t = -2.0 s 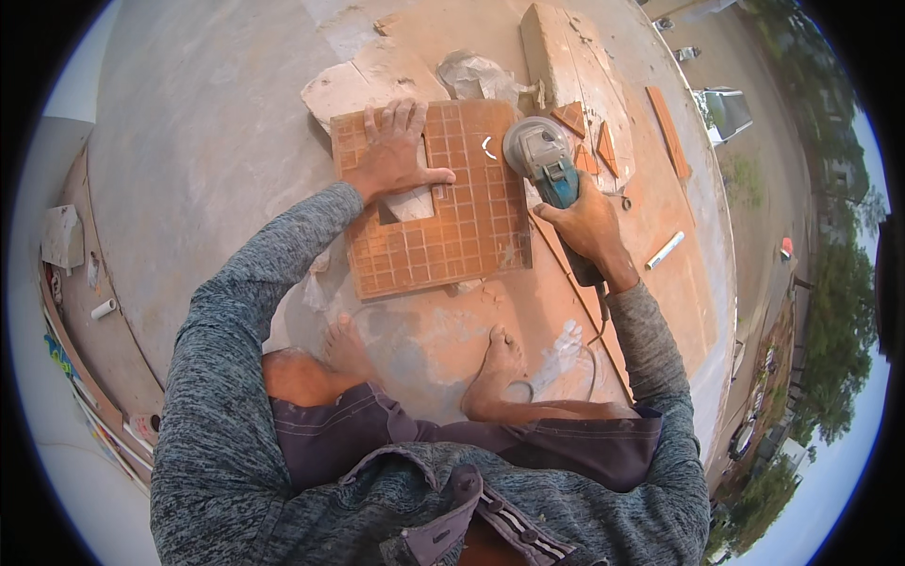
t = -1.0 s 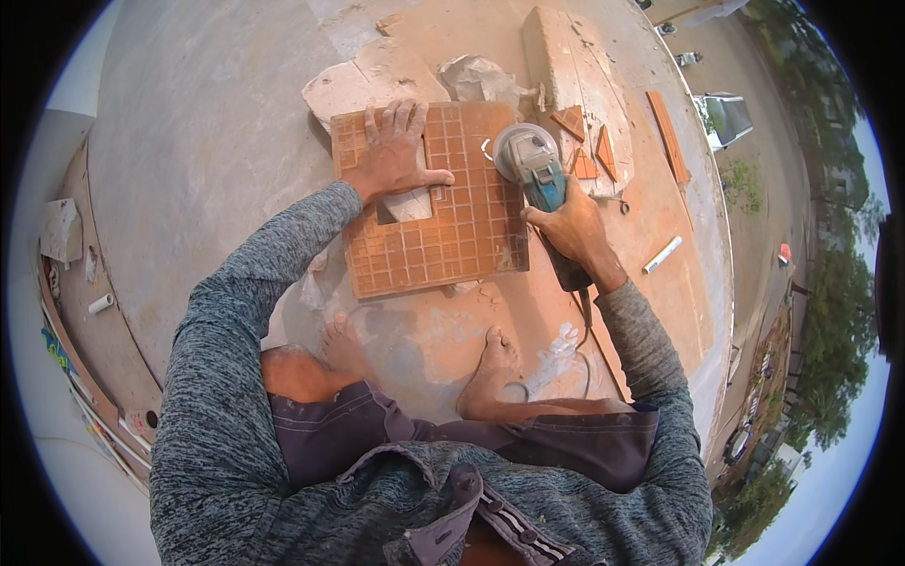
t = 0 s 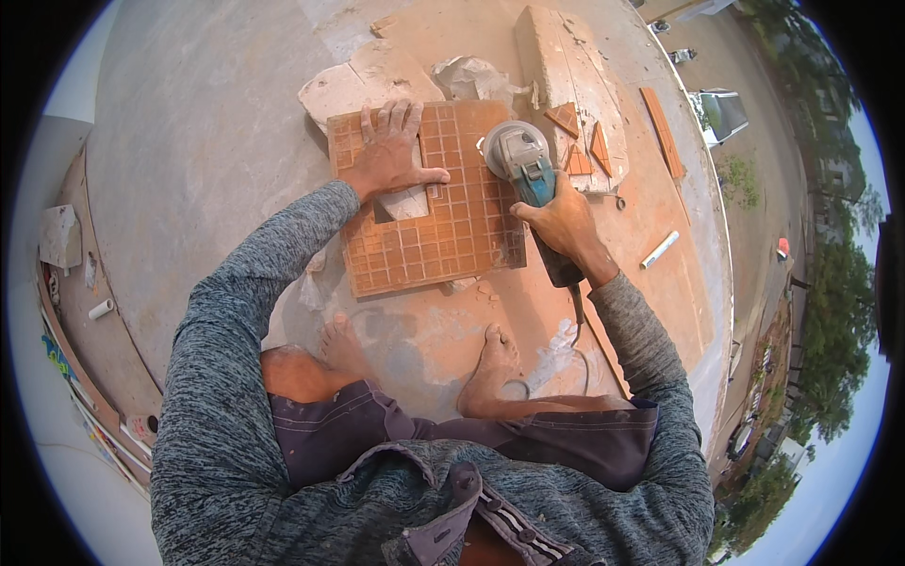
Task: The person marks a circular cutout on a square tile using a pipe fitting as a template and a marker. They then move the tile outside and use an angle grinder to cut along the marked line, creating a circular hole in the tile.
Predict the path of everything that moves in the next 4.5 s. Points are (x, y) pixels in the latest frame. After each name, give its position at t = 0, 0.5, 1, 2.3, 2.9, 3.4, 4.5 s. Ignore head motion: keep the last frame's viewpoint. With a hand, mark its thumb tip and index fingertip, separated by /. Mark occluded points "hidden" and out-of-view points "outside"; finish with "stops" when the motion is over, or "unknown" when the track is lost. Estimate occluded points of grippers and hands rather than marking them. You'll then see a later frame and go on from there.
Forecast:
teal angle grinder: (536, 185) (532, 183) (530, 183) (551, 182) (548, 181) (545, 182) (558, 194)
right hand: (521, 208)/(550, 188) (519, 205)/(548, 185) (517, 207)/(547, 188) (534, 204)/(565, 181) (531, 205)/(564, 181) (527, 208)/(562, 180) (540, 219)/(573, 197)

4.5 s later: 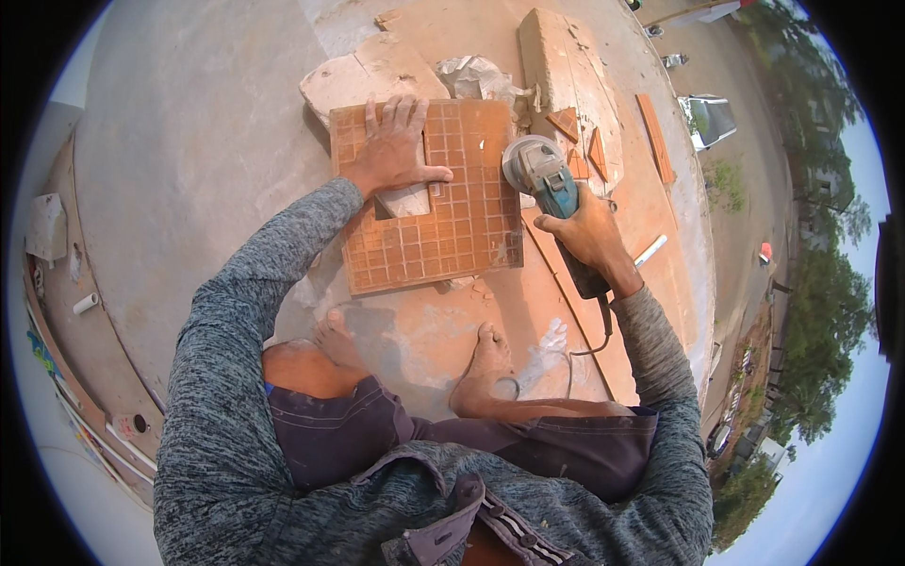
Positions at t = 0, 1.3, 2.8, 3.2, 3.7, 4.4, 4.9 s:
teal angle grinder: (556, 197) (546, 192) (539, 191) stops
right hand: (539, 221)/(570, 200) (529, 214)/(560, 196) (525, 215)/(554, 192) (525, 215)/(554, 190) (523, 215)/(550, 195) stops

